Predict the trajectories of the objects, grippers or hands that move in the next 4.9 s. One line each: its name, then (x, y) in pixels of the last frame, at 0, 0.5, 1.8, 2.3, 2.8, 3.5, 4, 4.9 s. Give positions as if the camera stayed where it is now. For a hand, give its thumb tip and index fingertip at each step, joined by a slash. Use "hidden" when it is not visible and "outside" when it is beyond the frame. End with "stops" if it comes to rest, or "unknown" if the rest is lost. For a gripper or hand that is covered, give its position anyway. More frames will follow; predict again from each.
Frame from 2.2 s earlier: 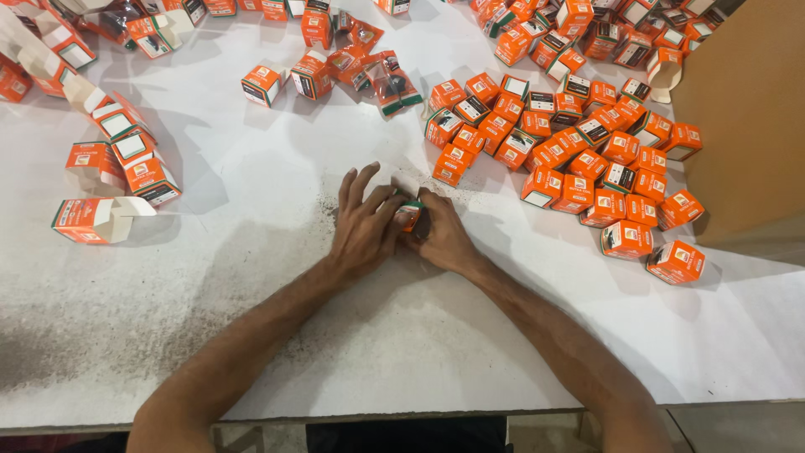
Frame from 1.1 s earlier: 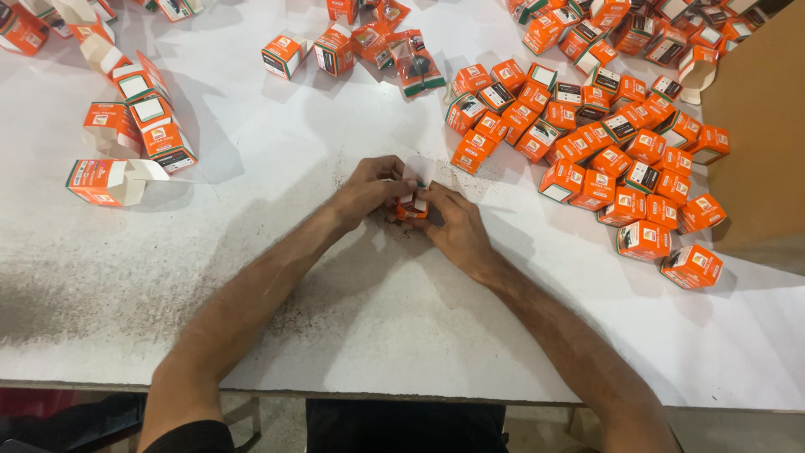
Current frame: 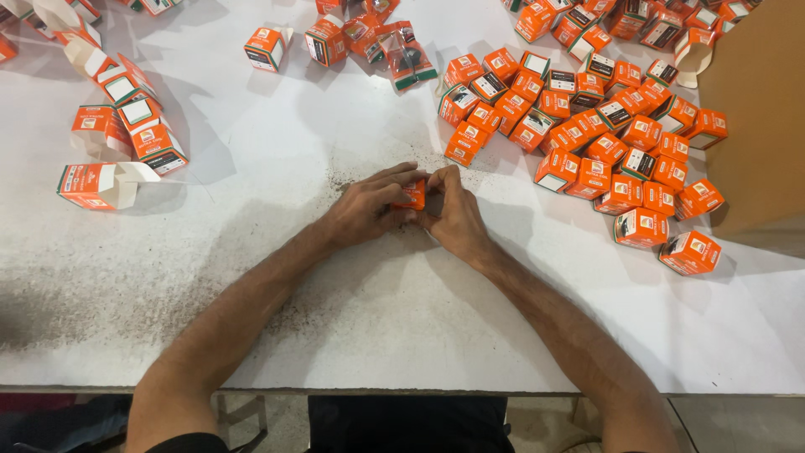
small orange carton: (410, 194) (473, 137) (506, 139) stops
small orange carton: (265, 48) (265, 48) (421, 180) (425, 193) (419, 195) (408, 192) (412, 187) (436, 162)
orange and green plastic packet: (406, 57) (406, 57) (394, 104) (416, 181) (411, 179) hidden hidden hidden
left hand: (413, 217)/(408, 202) (337, 91)/(314, 57) (394, 118)/(389, 70) (417, 205)/(422, 168) (415, 177)/(395, 149) (401, 169)/(406, 172) (409, 206)/(417, 180) (405, 194)/(399, 166)
right hand: (406, 216)/(433, 184) (461, 159)/(472, 119) (419, 205)/(426, 172) (413, 212)/(420, 177) (411, 214)/(423, 174) (413, 211)/(419, 178) (412, 209)/(440, 176) (436, 188)/(446, 138)

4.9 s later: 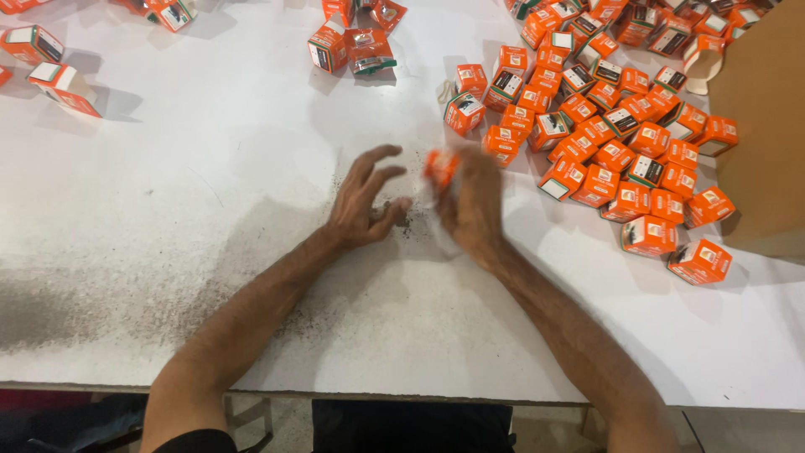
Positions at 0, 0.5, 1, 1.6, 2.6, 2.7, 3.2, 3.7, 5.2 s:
small orange carton: (440, 169) (481, 123) stops
small orange carton: (327, 48) (316, 10) (442, 166) (426, 181) (429, 180) (431, 179) (435, 183) (430, 182) (429, 188)
orange and green plastic packet: (370, 52) (370, 52) (379, 42) (385, 152) (422, 170) (423, 164) hidden hidden hidden
left hand: (408, 200)/(401, 173) (335, 7)/outside (390, 49)/(386, 3) (398, 167)/(390, 147) (430, 181)/(426, 156) (433, 185)/(432, 170) (429, 175)/(420, 163) (428, 172)/(409, 169) (415, 209)/(423, 184)
right hand: (439, 194)/(448, 146) (419, 201)/(422, 161) (433, 178)/(449, 143) (424, 200)/(433, 167) (420, 210)/(430, 161) (422, 209)/(432, 162) (420, 208)/(428, 164) (414, 211)/(424, 168) (421, 208)/(445, 180)

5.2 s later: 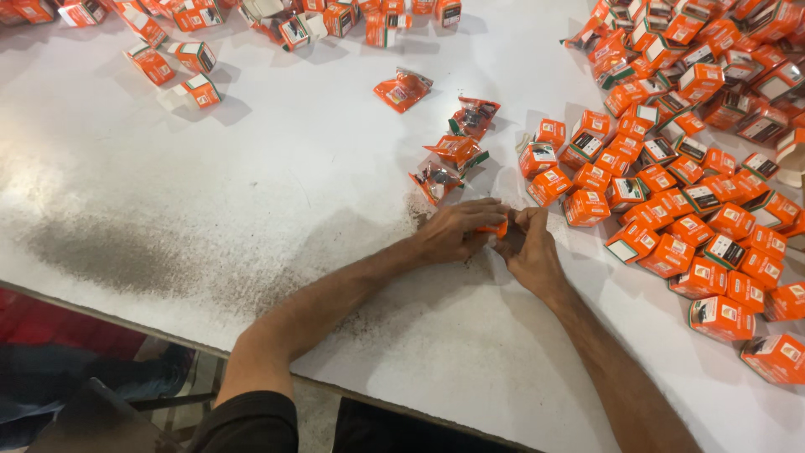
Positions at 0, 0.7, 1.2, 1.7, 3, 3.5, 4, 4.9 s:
small orange carton: (496, 226) (504, 209) (571, 187) stops
small orange carton: hidden hidden hidden hidden hidden (428, 196) (455, 247) (507, 215)
orange and green plastic packet: (436, 181) (436, 181) (436, 181) (436, 181) (436, 181) (436, 181) (436, 181) (475, 213)
small orange carton: hidden hidden hidden hidden hidden hidden (362, 128) (338, 75)
small orange carton: hidden hidden hidden hidden hidden hidden (402, 112) (378, 73)
small orange carton: hidden hidden hidden hidden (358, 81) (394, 188) (354, 153) (368, 133)
bunch of open orange cartons: (330, 21) (330, 21) (330, 21) (334, 11) (386, 50) (433, 89) (462, 86) (462, 86)
left hand: (488, 240)/(500, 219) (483, 208)/(490, 190) (335, 0)/(314, 10) outside (349, 6)/outside (364, 54)/(367, 53) (400, 180)/(401, 131) (466, 218)/(480, 206)
right hand: (492, 240)/(521, 220) (507, 225)/(519, 187) (532, 213)/(548, 174) (531, 212)/(549, 177) (511, 182)/(530, 149) (526, 203)/(550, 170) (442, 284)/(455, 228) (530, 214)/(523, 195)

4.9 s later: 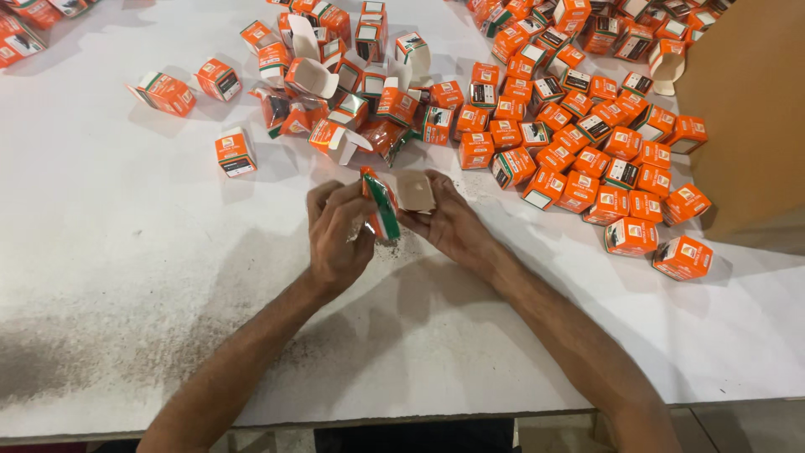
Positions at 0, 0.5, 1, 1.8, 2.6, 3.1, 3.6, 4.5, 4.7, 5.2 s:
small orange carton: (415, 196) (408, 225) (411, 227) (395, 222) (401, 219) (404, 216) (493, 185) stops
small orange carton: (335, 138) (335, 138) (335, 138) (335, 138) (335, 138) (335, 138) (410, 191) (416, 221) (415, 216) (406, 216)
orange and green plastic packet: (380, 205) (388, 212) (410, 222) (395, 213) hidden hidden hidden hidden hidden hidden
orange and green plastic packet: (385, 137) (385, 137) (385, 137) (385, 137) (385, 137) (385, 137) (385, 137) (402, 213) (404, 206) (398, 199)
left hand: (361, 219)/(366, 206) (376, 224)/(374, 221) (405, 224)/(404, 210) (381, 206)/(394, 203) (401, 227)/(401, 212) (392, 235)/(399, 213) (400, 194)/(395, 188) (400, 233)/(406, 216) (409, 226)/(407, 198) (395, 207)/(377, 185)
right hand: (432, 192)/(423, 174) (393, 246)/(406, 206) (400, 244)/(409, 207) (412, 243)/(407, 205) (402, 239)/(419, 211) (419, 232)/(408, 215) (405, 233)/(421, 174) (408, 238)/(410, 206) (406, 236)/(407, 197) (400, 239)/(411, 195)

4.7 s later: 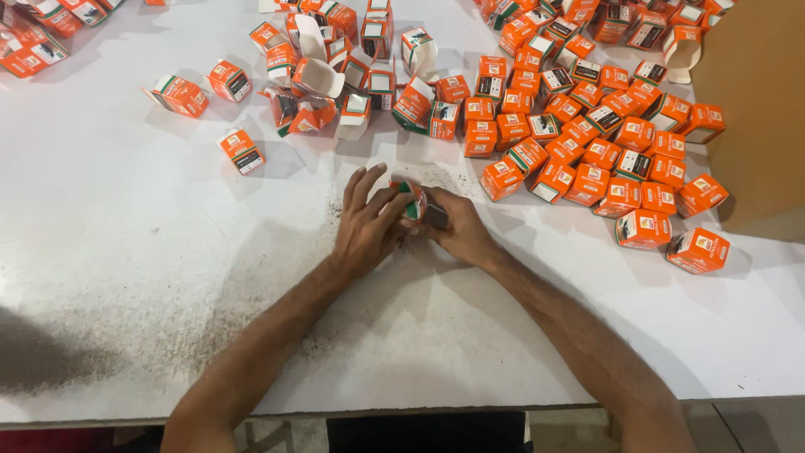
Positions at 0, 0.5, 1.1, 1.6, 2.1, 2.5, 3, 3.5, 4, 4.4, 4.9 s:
small orange carton: (421, 211) (408, 214) (399, 215) (404, 214) (408, 211) (414, 215) (417, 215) (418, 212) (446, 169) (497, 143) (501, 143)
bunch of open orange cartons: (331, 65) (331, 65) (331, 65) (331, 65) (331, 65) (331, 65) (331, 65) (331, 65) (331, 65) (329, 59) (313, 49)
left hand: (413, 221)/(410, 193) (400, 202)/(382, 180) (388, 201)/(400, 198) (399, 213)/(410, 191) (405, 225)/(402, 214) (408, 233)/(409, 224) (404, 234)/(406, 225) (407, 224)/(413, 214) (391, 210)/(385, 172) (417, 111)/(429, 49) (395, 90)/(403, 63)
right hand: (410, 230)/(411, 192) (405, 234)/(416, 189) (409, 235)/(405, 201) (407, 232)/(418, 208) (403, 228)/(423, 196) (416, 233)/(413, 179) (410, 232)/(420, 176) (409, 230)/(417, 174) (442, 183)/(455, 149) (490, 169)/(513, 130) (443, 182)/(452, 149)

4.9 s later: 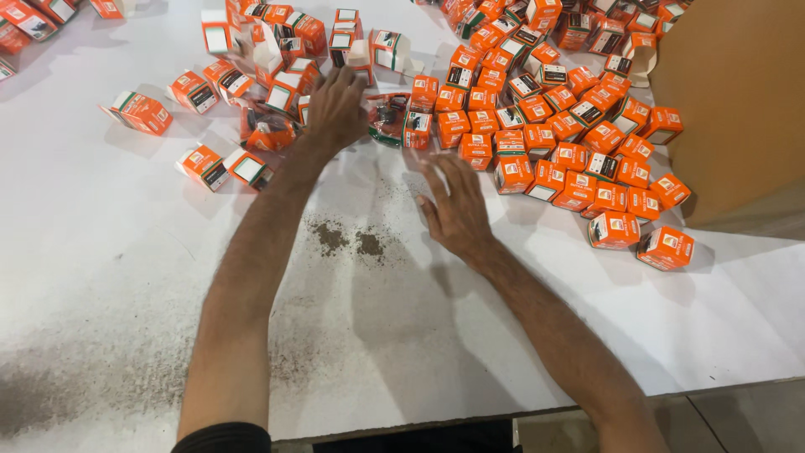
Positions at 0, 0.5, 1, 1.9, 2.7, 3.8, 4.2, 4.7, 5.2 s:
small orange carton: hidden hidden (425, 155) (401, 226) (390, 221) (387, 220) (390, 225) (447, 154) (447, 154)
small orange carton: (249, 167) (249, 167) (249, 167) (249, 167) (249, 167) (249, 167) (249, 167) (281, 174) (388, 210)
orange and green plastic packet: (386, 118) (386, 118) (386, 118) (372, 229) (381, 220) hidden hidden hidden hidden
small orange carton: (204, 166) (204, 166) (204, 166) (204, 166) (204, 166) (204, 166) (204, 166) (204, 166) (146, 135)
left hand: (365, 104)/(372, 77) (387, 59)/(373, 40) (444, 178)/(435, 151) (380, 239)/(388, 218) (384, 215)/(380, 203) (380, 231)/(382, 214) (380, 244)/(385, 227) (289, 187)/(264, 164) (281, 151)/(267, 100)
right hand: (418, 196)/(424, 163) (412, 194)/(416, 159) (418, 196)/(442, 144) (388, 253)/(386, 221) (389, 246)/(401, 200) (386, 240)/(409, 211) (389, 241)/(382, 204) (386, 223)/(396, 174) (380, 230)/(392, 187)

